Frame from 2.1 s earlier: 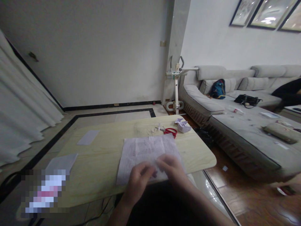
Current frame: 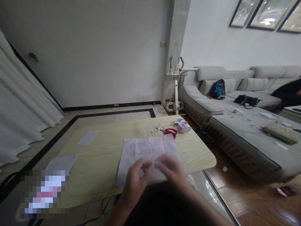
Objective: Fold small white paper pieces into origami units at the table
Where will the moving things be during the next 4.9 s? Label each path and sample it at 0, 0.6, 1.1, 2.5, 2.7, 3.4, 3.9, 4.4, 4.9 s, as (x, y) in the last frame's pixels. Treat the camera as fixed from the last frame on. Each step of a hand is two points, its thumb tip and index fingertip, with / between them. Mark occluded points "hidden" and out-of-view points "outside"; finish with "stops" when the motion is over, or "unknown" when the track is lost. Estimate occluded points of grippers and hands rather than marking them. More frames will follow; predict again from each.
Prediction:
small folded white paper: (153, 165) (154, 166) (157, 169) (160, 174) (158, 174) (156, 175) (157, 172) stops
left hand: (152, 166)/(153, 168) (152, 164)/(153, 173) (157, 168)/(159, 174) (159, 169)/(158, 181) (157, 170)/(157, 184) (154, 173)/(151, 183) (159, 171)/(156, 181) (158, 172)/(156, 180) (156, 175)/(151, 188)
right hand: (155, 163)/(156, 167) (155, 165)/(157, 170) (157, 164)/(159, 168) (158, 166)/(161, 171) (157, 170)/(161, 175) (157, 171)/(162, 178) (159, 169)/(161, 177) (160, 166)/(169, 174) (158, 172)/(163, 183)

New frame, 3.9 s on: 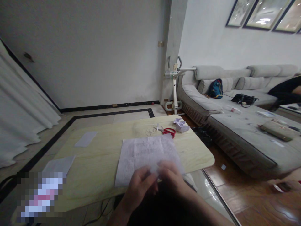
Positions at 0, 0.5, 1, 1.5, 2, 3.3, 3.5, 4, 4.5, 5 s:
small folded white paper: (156, 172) (157, 173) (155, 173) (154, 172) (155, 177) (154, 171) (154, 170) (154, 174) (152, 173) (150, 169)
left hand: (158, 172)/(155, 181) (157, 172)/(155, 181) (155, 175)/(149, 189) (154, 172)/(151, 185) (158, 178)/(154, 186) (154, 172)/(153, 180) (153, 169)/(149, 182) (153, 168)/(147, 180) (152, 168)/(148, 178) (149, 163)/(146, 174)
right hand: (158, 169)/(160, 177) (159, 166)/(168, 174) (156, 172)/(162, 184) (157, 168)/(163, 180) (155, 171)/(162, 179) (158, 174)/(165, 179) (158, 173)/(163, 179) (155, 177)/(157, 186) (155, 174)/(159, 184) (151, 169)/(156, 172)

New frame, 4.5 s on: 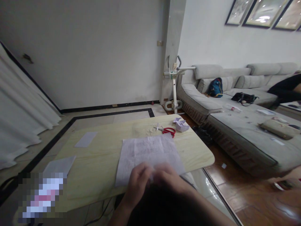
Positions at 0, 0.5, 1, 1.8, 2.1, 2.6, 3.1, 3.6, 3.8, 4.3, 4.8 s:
small folded white paper: (152, 172) (150, 168) (151, 169) (150, 171) (151, 167) (151, 161) (152, 163) (152, 165) (152, 165) (131, 162) (141, 172)
left hand: (152, 167)/(148, 178) (149, 162)/(146, 173) (150, 163)/(150, 168) (156, 170)/(157, 164) (146, 161)/(151, 162) (147, 162)/(147, 155) (148, 167)/(149, 160) (148, 168)/(150, 166) (148, 168)/(150, 165) (128, 160)/(127, 155) (145, 167)/(142, 165)
right hand: (155, 174)/(159, 183) (151, 168)/(156, 172) (151, 169)/(157, 176) (153, 167)/(153, 174) (157, 163)/(159, 167) (161, 158)/(162, 168) (163, 159)/(159, 144) (157, 166)/(154, 166) (158, 165)/(157, 149) (185, 159)/(155, 150) (158, 189)/(148, 157)

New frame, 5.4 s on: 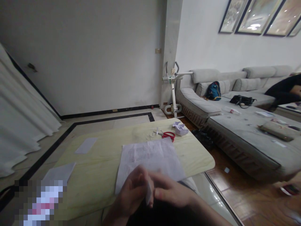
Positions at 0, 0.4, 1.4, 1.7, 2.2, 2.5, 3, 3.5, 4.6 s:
small folded white paper: (148, 191) (149, 194) (154, 209) (155, 214) (150, 209) (149, 207) (143, 200) (151, 167) (153, 168)
left hand: (147, 184)/(146, 182) (152, 186)/(146, 186) (155, 204)/(152, 202) (156, 211)/(154, 209) (149, 200)/(147, 199) (149, 197)/(149, 193) (141, 195)/(141, 192) (148, 165)/(145, 163) (154, 168)/(152, 166)
right hand: (156, 194)/(140, 174) (155, 198)/(138, 177) (157, 200)/(138, 180) (158, 200)/(139, 177) (158, 194)/(137, 185) (158, 191)/(140, 194) (151, 196)/(139, 173) (159, 172)/(155, 157) (158, 170)/(156, 170)

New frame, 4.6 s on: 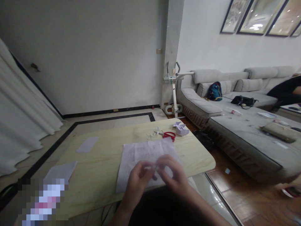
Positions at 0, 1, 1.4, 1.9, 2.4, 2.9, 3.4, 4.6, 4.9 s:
left hand: (154, 167)/(153, 166) (149, 164)/(152, 165) (154, 170)/(152, 163) (152, 168)/(154, 169) (151, 170)/(154, 171) (151, 171)/(154, 174) (150, 168)/(152, 172) (151, 167)/(150, 165) (151, 168)/(152, 166)
right hand: (159, 170)/(156, 169) (154, 172)/(154, 161) (158, 169)/(157, 166) (158, 169)/(155, 165) (156, 169)/(157, 170) (155, 172)/(155, 173) (157, 166)/(159, 172) (159, 166)/(159, 168) (160, 166)/(160, 169)

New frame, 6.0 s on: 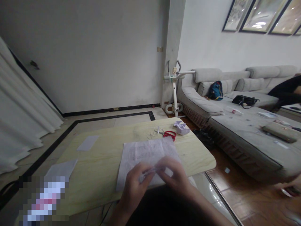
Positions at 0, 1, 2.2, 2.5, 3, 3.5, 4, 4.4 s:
left hand: (153, 171)/(153, 171) (153, 167)/(154, 176) (153, 170)/(153, 180) (154, 170)/(154, 183) (154, 170)/(153, 182) (155, 168)/(155, 178) (151, 167)/(151, 177) (153, 169)/(152, 177)
right hand: (158, 170)/(155, 170) (156, 166)/(159, 172) (156, 164)/(162, 171) (157, 162)/(163, 170) (157, 161)/(163, 169) (156, 162)/(160, 171) (155, 162)/(160, 171) (153, 165)/(158, 172)

